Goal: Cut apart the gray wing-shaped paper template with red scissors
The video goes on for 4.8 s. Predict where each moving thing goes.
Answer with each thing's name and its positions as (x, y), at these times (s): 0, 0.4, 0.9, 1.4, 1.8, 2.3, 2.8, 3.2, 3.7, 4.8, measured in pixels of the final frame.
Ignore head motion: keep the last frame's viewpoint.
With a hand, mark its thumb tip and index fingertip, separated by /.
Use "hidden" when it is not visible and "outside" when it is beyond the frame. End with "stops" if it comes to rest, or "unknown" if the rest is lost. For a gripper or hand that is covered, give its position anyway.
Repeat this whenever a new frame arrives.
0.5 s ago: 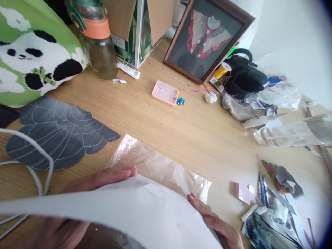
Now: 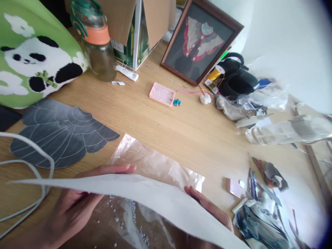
gray card with blue fabric butterfly design: hidden (168, 193) (165, 169) (155, 169) (149, 180) (113, 167) (103, 160) (101, 152) (101, 152) (95, 163)

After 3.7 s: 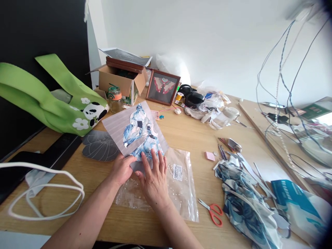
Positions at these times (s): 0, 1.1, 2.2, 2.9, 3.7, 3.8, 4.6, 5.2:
gray card with blue fabric butterfly design: (139, 136) (137, 140) (137, 142) (136, 142) (138, 145) (138, 146) (134, 141) (138, 144)
left hand: (139, 156)/(137, 148) (139, 156)/(139, 147) (138, 156)/(138, 145) (139, 156)/(138, 146) (138, 159)/(138, 149) (137, 159)/(139, 150) (135, 154)/(132, 144) (136, 155)/(134, 143)
right hand: (137, 171)/(142, 154) (144, 162)/(149, 148) (152, 168)/(154, 157) (151, 163)/(153, 152) (148, 155)/(150, 144) (147, 153)/(150, 140) (166, 157)/(165, 157) (163, 154)/(158, 152)

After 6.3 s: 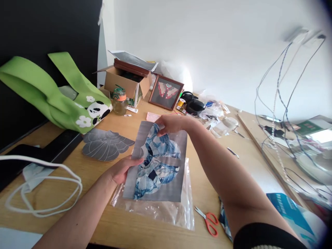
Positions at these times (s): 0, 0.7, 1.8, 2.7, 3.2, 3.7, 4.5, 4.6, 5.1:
gray card with blue fabric butterfly design: (158, 161) (147, 146) (144, 142) (142, 141) (140, 142) (141, 143) (140, 143) (141, 143) (160, 143)
left hand: (144, 160)/(146, 158) (143, 152)/(144, 150) (141, 150)/(140, 146) (141, 150)/(140, 146) (140, 150)/(139, 146) (141, 151)/(140, 146) (137, 150)/(136, 145) (137, 150)/(136, 145) (136, 146)/(143, 141)
right hand: (159, 137)/(158, 132) (134, 183)/(138, 158) (145, 187)/(150, 168) (149, 186)/(152, 170) (150, 178)/(156, 162) (151, 176)/(158, 160) (166, 166)/(166, 165) (169, 158)/(169, 155) (182, 144)/(179, 145)

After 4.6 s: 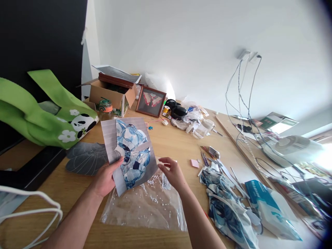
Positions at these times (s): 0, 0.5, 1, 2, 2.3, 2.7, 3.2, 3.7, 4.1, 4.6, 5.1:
gray card with blue fabric butterfly design: (130, 152) (149, 150) (175, 140) stops
clear plastic zip bag with label: (145, 192) (145, 192) (145, 192) (145, 192) (145, 192) (145, 192) (145, 192) (145, 192) (145, 192) (145, 192) (150, 186)
left hand: (125, 159)/(123, 154) (124, 155)/(131, 149) (122, 153)/(126, 146) (157, 222)/(161, 212) outside outside outside outside outside/(126, 244) (107, 216)/(120, 210) (116, 211)/(124, 207)
right hand: (157, 163)/(157, 160) (167, 148)/(165, 149) (181, 142)/(180, 147) (201, 230)/(195, 228) (195, 233)/(185, 222) outside/(190, 231) outside (190, 231)/(183, 227) (164, 198)/(164, 200) (182, 221)/(188, 231) (185, 215)/(191, 225)

